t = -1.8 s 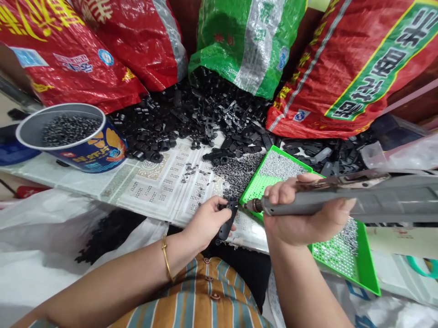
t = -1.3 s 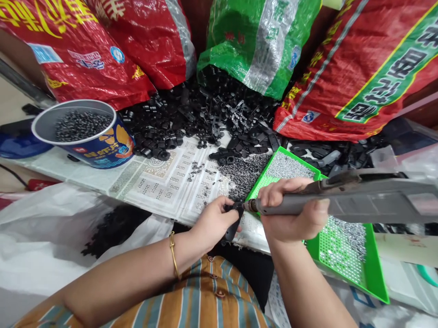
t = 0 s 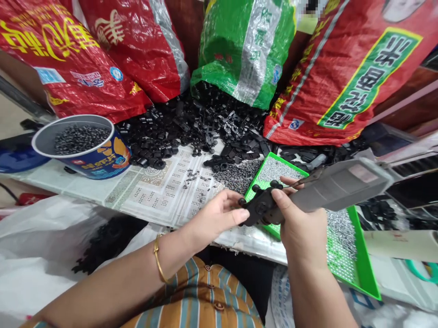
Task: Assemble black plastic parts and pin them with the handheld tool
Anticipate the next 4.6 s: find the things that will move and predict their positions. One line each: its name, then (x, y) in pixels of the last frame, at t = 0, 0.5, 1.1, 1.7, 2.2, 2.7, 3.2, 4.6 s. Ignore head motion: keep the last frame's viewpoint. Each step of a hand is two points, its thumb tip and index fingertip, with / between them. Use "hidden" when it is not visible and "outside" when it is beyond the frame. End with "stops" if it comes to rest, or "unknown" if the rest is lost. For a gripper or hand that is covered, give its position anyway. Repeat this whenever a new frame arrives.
gray electric screwdriver: (328, 190) (392, 202) (347, 188) (371, 210) (350, 202) (342, 208) (353, 224) hidden
black plastic clamp assembly: (261, 206) (245, 199) (240, 200) (245, 204) (240, 207) (239, 207) (242, 210) (219, 206)
left hand: (251, 213)/(245, 199) (238, 210)/(233, 213) (232, 210)/(228, 213) (237, 209)/(234, 212) (238, 212)/(235, 214) (240, 214)/(236, 217) (242, 214)/(237, 217) (205, 223)/(207, 215)
right hand: (274, 190)/(282, 184) (352, 189)/(333, 183) (325, 181)/(310, 178) (411, 210)/(338, 186) (365, 198)/(311, 183) (343, 206)/(302, 199) (327, 220)/(295, 211) (228, 198)/(225, 194)

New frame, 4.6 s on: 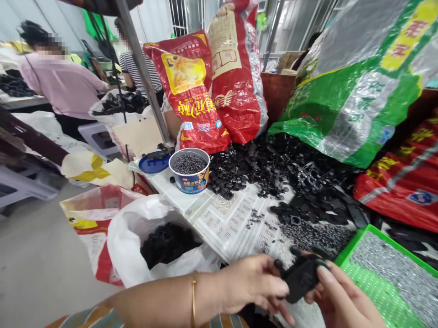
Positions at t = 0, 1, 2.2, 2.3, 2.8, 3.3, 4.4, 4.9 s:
black plastic clamp assembly: (301, 276) (230, 227) (247, 242) (247, 243) (247, 246) (256, 249) outside outside
left hand: (292, 292)/(282, 278) (226, 224)/(231, 224) (252, 242)/(255, 235) (252, 241)/(254, 236) (249, 239)/(252, 241) (256, 240)/(261, 245) (353, 327)/outside outside
right hand: (314, 271)/(303, 260) (240, 238)/(242, 222) (256, 253)/(262, 249) (257, 254)/(262, 243) (259, 261)/(257, 240) (258, 256)/(265, 249) outside unknown

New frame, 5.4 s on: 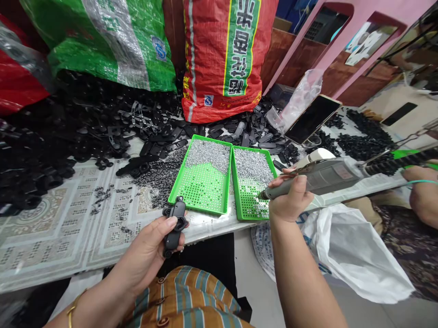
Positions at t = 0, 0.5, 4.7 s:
gray electric screwdriver: (318, 179) (345, 183) (256, 151)
left hand: (177, 218)/(185, 225) (180, 216)/(186, 221) (71, 126)/(81, 128)
right hand: (304, 177)/(286, 173) (331, 182)/(297, 172) unknown

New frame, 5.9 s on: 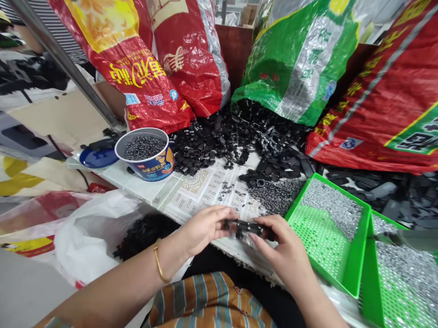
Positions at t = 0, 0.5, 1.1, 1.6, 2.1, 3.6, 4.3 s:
black plastic clamp frame with knobs: (248, 229) (217, 215) (224, 218) (221, 222) (221, 223) (234, 227) (237, 236)
left hand: (232, 214)/(236, 215) (219, 204)/(215, 205) (226, 207)/(224, 205) (224, 211)/(223, 208) (223, 210)/(222, 208) (243, 218)/(240, 215) (242, 221)/(240, 218)
right hand: (253, 233)/(256, 222) (242, 203)/(242, 201) (248, 204)/(247, 203) (255, 199)/(252, 199) (256, 202)/(254, 201) (247, 219)/(247, 224) (246, 215)/(249, 220)

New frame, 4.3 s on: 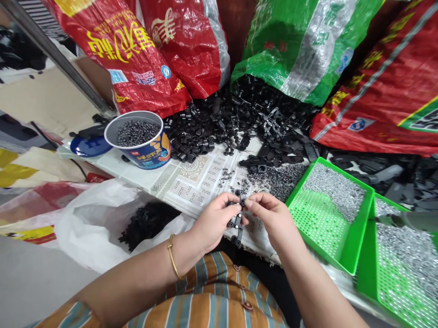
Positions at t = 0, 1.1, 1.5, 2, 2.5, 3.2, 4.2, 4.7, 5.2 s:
black plastic clamp frame with knobs: (237, 221) (230, 203) (228, 203) (235, 202) (236, 204) (237, 204) (240, 207) (257, 210) hidden
left hand: (243, 207)/(241, 205) (234, 204)/(235, 203) (233, 201)/(231, 201) (248, 203)/(244, 200) (245, 205)/(241, 203) (242, 203)/(241, 198) (247, 211)/(246, 204) (256, 221)/(262, 217) (213, 124)/(211, 122)
right hand: (247, 201)/(250, 206) (250, 197)/(252, 201) (260, 188)/(259, 189) (252, 204)/(248, 201) (248, 204)/(251, 210) (245, 204)/(250, 211) (250, 216)/(251, 216) (261, 197)/(252, 193) unknown

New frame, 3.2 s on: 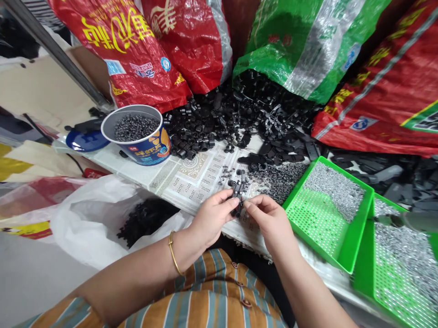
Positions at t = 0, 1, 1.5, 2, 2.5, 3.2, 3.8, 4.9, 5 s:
black plastic clamp frame with knobs: (237, 202) (241, 205) (257, 209) hidden hidden (267, 216) (263, 218) (255, 214) (258, 214)
black plastic cover piece: hidden hidden hidden hidden (214, 117) (246, 202) (245, 205) stops
left hand: (243, 201)/(241, 195) (248, 209)/(246, 202) (256, 220)/(262, 216) (214, 120)/(212, 118) (217, 126)/(218, 123) (252, 200)/(256, 197) (257, 211)/(255, 200) (250, 202)/(254, 200) (252, 202)/(255, 201)
right hand: (245, 203)/(250, 209) (250, 214)/(251, 214) (262, 195)/(252, 191) unknown

